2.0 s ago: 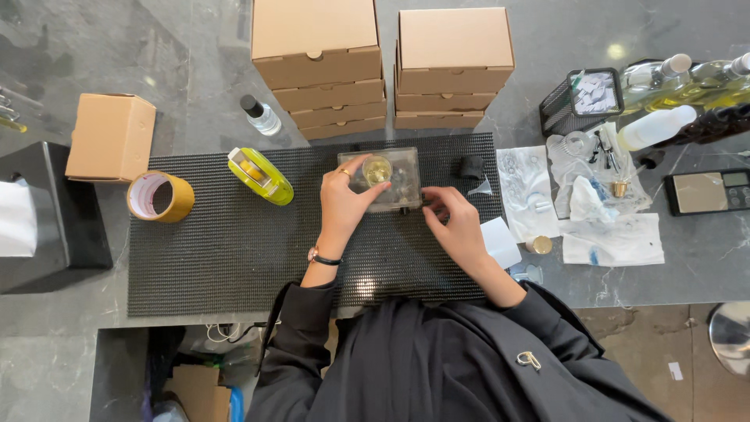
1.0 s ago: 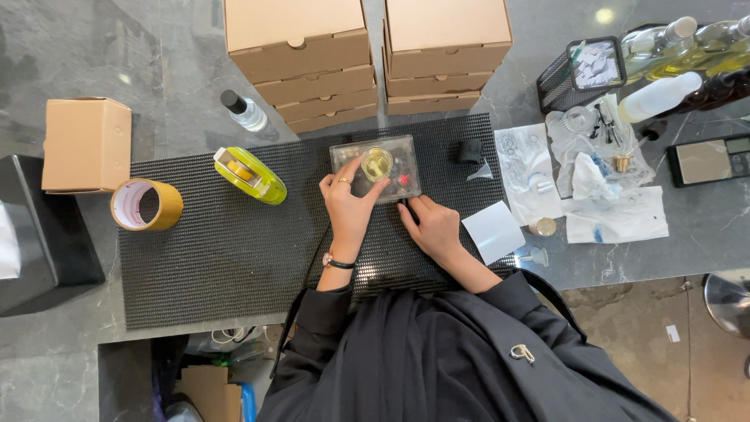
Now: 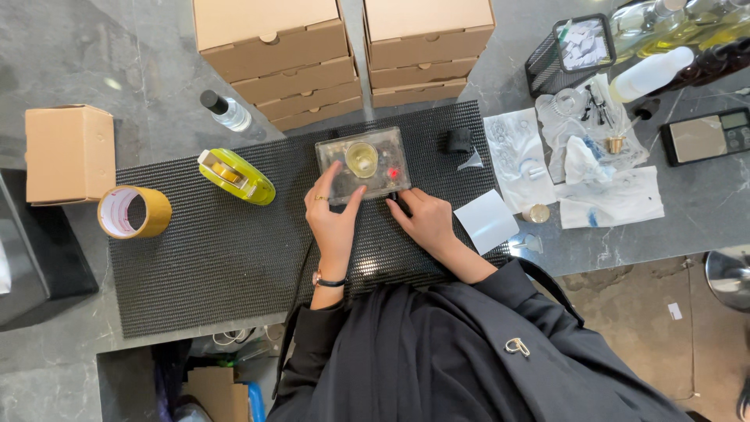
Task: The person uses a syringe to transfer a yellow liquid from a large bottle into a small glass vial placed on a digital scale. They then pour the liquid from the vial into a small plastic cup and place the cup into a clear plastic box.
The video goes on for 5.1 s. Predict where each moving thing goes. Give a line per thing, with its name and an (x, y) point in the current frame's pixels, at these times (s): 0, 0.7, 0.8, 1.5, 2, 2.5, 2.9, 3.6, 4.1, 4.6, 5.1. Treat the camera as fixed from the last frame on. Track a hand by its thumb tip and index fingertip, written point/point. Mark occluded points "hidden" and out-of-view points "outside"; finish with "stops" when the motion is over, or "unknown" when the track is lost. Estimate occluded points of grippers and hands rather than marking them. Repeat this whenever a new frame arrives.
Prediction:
clear glass perfume bottle: (565, 104) (565, 104) (565, 104) (596, 97) (622, 91) outside outside (741, 173) outside outside (720, 182)
crumpled blue-stained tissue: (585, 162) (585, 162) (585, 162) (585, 162) (585, 162) (585, 162) (585, 162) (585, 162) (578, 169) outside (749, 153)
left hand: (364, 188)/(336, 163) (487, 172)/(492, 149) (530, 147)/(544, 119) (564, 115)/(578, 112) (610, 108)/(631, 73) outside (742, 188)/(743, 160) (714, 193)/(725, 154) (590, 180)/(589, 175) outside (731, 192)/(720, 171)
right hand: (390, 203)/(401, 199) (473, 234)/(470, 229) (528, 226)/(524, 220) outside outside outside outside (736, 185)/(748, 158) outside outside outside

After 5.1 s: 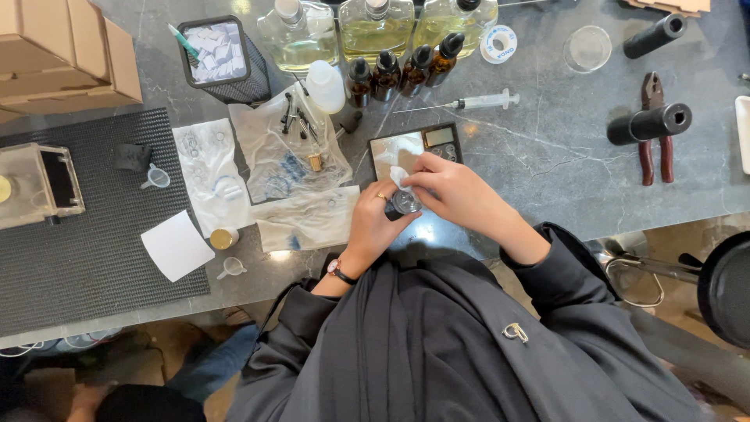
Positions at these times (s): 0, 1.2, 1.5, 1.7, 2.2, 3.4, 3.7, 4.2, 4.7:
crumpled blue-stained tissue: (400, 177) (372, 149) (290, 169) (275, 168) (293, 167) stops
small clear plastic funnel: (232, 267) (232, 267) (232, 267) (232, 267) hidden (301, 243) (374, 213) (402, 205) (408, 206)
left hand: (420, 212)/(402, 191) (406, 223)/(401, 191) (411, 220)/(403, 187) (414, 218)/(403, 183) (265, 244)/(256, 244) (307, 234)/(304, 225) (369, 203)/(374, 199) (394, 199)/(398, 198) (403, 205)/(403, 201)
right hand: (417, 189)/(416, 187) (393, 154)/(375, 147) (305, 157)/(311, 164) (287, 163)/(291, 161) (322, 165)/(300, 150) (444, 163)/(436, 147) (467, 183)/(460, 166) (463, 193)/(457, 178) (442, 201)/(435, 189)

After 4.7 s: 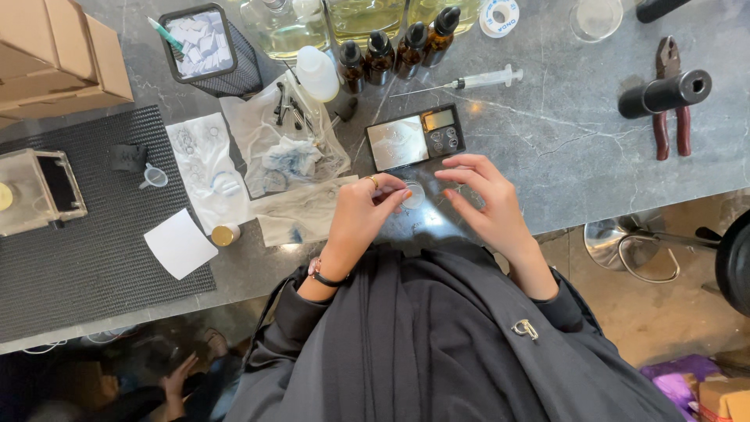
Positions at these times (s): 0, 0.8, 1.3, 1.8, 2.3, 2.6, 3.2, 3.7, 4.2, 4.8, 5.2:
left hand: (406, 194)/(407, 189) (339, 219)/(333, 199) (243, 243)/(233, 216) (118, 248)/(106, 224) outside outside outside outside outside outside outside
right hand: (446, 189)/(438, 176) (423, 190)/(415, 174) (369, 185)/(365, 163) (256, 195)/(253, 178) (140, 214)/(128, 202) (55, 223)/(37, 215) (61, 224)/(80, 221) (66, 224)/(81, 225) (88, 223)/(97, 223) (82, 224)/(92, 223) (50, 227)/(72, 230)

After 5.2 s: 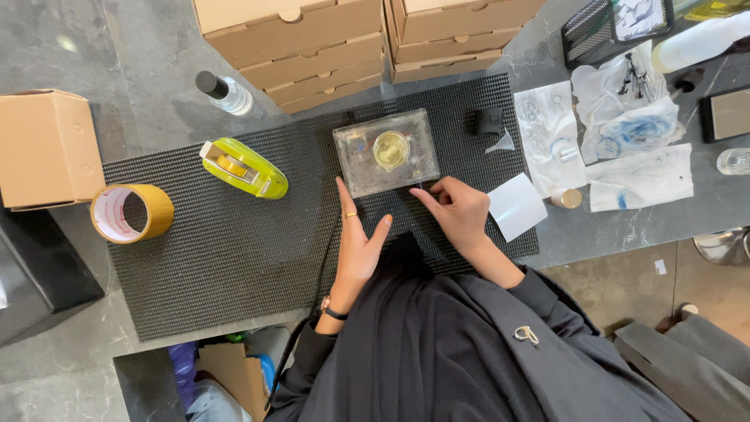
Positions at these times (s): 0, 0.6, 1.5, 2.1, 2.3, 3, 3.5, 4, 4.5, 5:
small glass beaker: (390, 149) (388, 148) (474, 176) (690, 164) outside outside outside outside outside outside
left hand: (389, 211)/(334, 177) (393, 214)/(349, 174) (466, 210)/(439, 164) (658, 185)/(667, 151) (741, 178)/outside outside outside/(743, 164) outside outside outside
right hand: (416, 189)/(435, 193) (384, 169)/(385, 125) (464, 197)/(483, 154) (675, 186)/(724, 141) outside outside outside outside outside outside

